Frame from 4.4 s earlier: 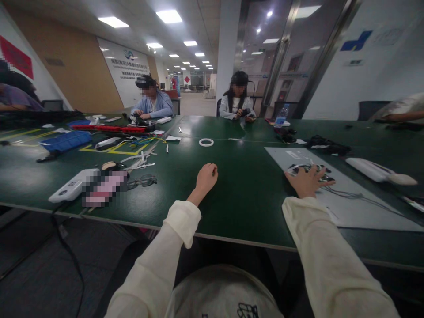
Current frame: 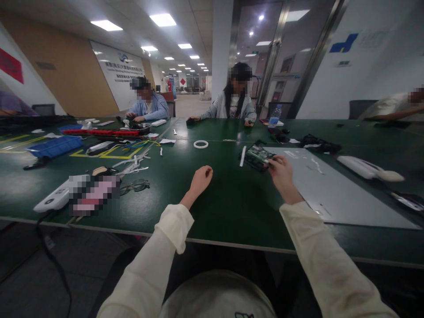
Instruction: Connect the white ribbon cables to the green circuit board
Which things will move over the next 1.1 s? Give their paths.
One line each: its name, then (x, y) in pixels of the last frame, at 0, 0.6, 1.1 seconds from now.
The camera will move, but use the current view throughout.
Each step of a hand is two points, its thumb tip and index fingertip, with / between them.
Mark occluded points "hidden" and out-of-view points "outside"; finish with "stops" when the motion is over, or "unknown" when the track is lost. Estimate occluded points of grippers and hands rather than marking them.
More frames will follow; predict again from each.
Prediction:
green circuit board in black frame: (259, 157) (224, 171) (221, 173)
white ribbon cable: (242, 156) (213, 184) (212, 187)
right hand: (269, 160)/(275, 158) (235, 176)/(237, 171) (232, 181)/(231, 173)

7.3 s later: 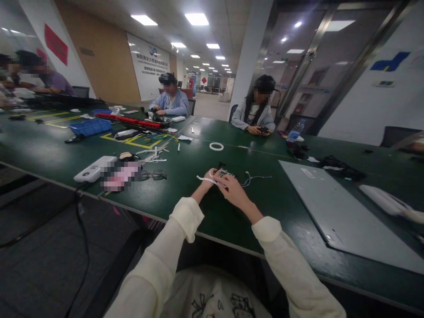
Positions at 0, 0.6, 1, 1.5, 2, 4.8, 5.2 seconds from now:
green circuit board in black frame: (226, 178) (228, 181) (227, 179) (228, 179) (230, 178) (252, 191) (249, 190)
large gray flat panel: (338, 212) (343, 213) (340, 212) (333, 211) (323, 207) (263, 200) (262, 200)
white ribbon cable: (207, 179) (207, 180) (207, 179) (207, 180) (206, 180) (231, 176) (198, 176)
white ribbon cable: (213, 176) (214, 181) (214, 180) (213, 179) (212, 179) (227, 171) (199, 196)
white ribbon cable: (224, 190) (223, 192) (223, 191) (225, 191) (225, 191) (247, 196) (245, 196)
left hand: (221, 172)/(220, 173) (222, 178)/(219, 173) (223, 178)/(219, 173) (223, 178)/(219, 172) (224, 178)/(220, 172) (244, 177)/(242, 180) (212, 183)/(212, 181)
right hand: (219, 186)/(213, 178) (283, 186)/(290, 184) (283, 188)/(289, 185) (282, 187)/(282, 184) (279, 188)/(275, 187) (253, 217)/(246, 217) (252, 216)/(247, 217)

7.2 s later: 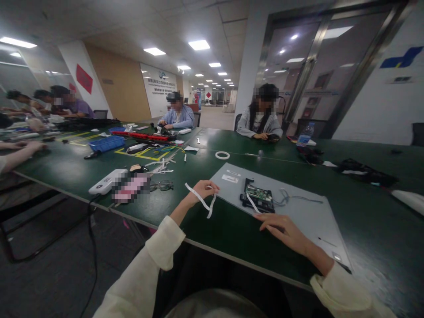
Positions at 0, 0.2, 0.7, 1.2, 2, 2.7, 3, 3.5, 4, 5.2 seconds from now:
green circuit board in black frame: (259, 198) (259, 198) (259, 198) (259, 198) (255, 206) (261, 204) (256, 200) stops
white ribbon cable: (197, 196) (206, 190) (218, 185) (217, 189) (217, 192) (215, 191) (214, 190) (211, 187) (212, 187) (235, 191)
white ribbon cable: (212, 206) (216, 201) (230, 189) (228, 190) (227, 194) (227, 193) (224, 191) (222, 190) (229, 190) (254, 185)
left hand: (219, 191)/(216, 192) (229, 184)/(226, 186) (234, 181)/(233, 182) (232, 183)/(232, 185) (229, 187)/(230, 189) (229, 186)/(228, 189) (225, 185)/(226, 187) (224, 181)/(223, 183) (228, 177)/(226, 179) (244, 180)/(246, 180)
right hand: (266, 227)/(261, 232) (268, 229)/(263, 234) (273, 237)/(268, 243) (284, 220)/(276, 216) (255, 210)/(249, 193) (261, 203)/(258, 194) (257, 200)/(254, 191) (252, 197)/(249, 189) (256, 190)/(252, 182) (264, 186)/(262, 187)

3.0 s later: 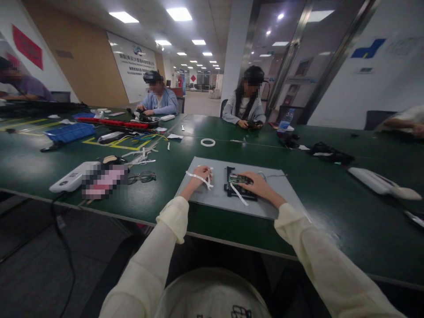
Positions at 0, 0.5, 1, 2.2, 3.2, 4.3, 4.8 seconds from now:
white ribbon cable: (199, 178) (196, 176) (197, 175) (220, 178) (218, 184) (226, 183) (228, 185)
white ribbon cable: (209, 178) (207, 177) (214, 177) (238, 170) (249, 170) (247, 176) (247, 177)
left hand: (210, 172)/(211, 175) (209, 169)/(208, 171) (212, 165)/(211, 166) (229, 166)/(230, 166) (233, 175)/(237, 173) (241, 175)/(244, 173) (243, 179)/(245, 177)
right hand: (241, 185)/(238, 176) (236, 183)/(234, 175) (239, 175)/(236, 168) (247, 171)/(246, 172) (257, 172)/(256, 172) (252, 178)/(252, 178) (251, 177)/(251, 177)

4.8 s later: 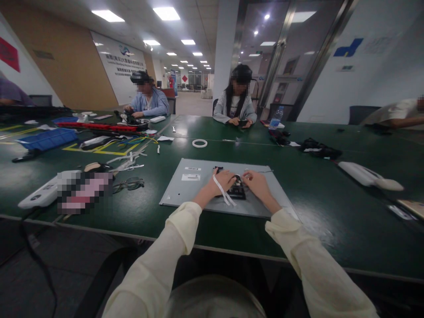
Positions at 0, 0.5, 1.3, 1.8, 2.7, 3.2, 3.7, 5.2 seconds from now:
white ribbon cable: (220, 187) (220, 187) (221, 187) (221, 186) (205, 182) (205, 183) (207, 184) (200, 180)
white ribbon cable: (230, 199) (230, 199) (230, 199) (230, 199) (227, 195) (227, 196) (227, 196) (219, 192)
left hand: (235, 180)/(237, 178) (234, 181)/(237, 177) (235, 182)/(235, 177) (235, 182)/(235, 177) (220, 179)/(219, 180) (219, 186)/(221, 184) (219, 186)/(220, 185) (212, 183)/(214, 182)
right hand: (243, 177)/(243, 177) (242, 179)/(241, 177) (243, 180)/(244, 179) (245, 181)/(244, 178) (232, 198)/(227, 194) (233, 198)/(227, 194) (236, 199)/(227, 193) (225, 203)/(222, 204)

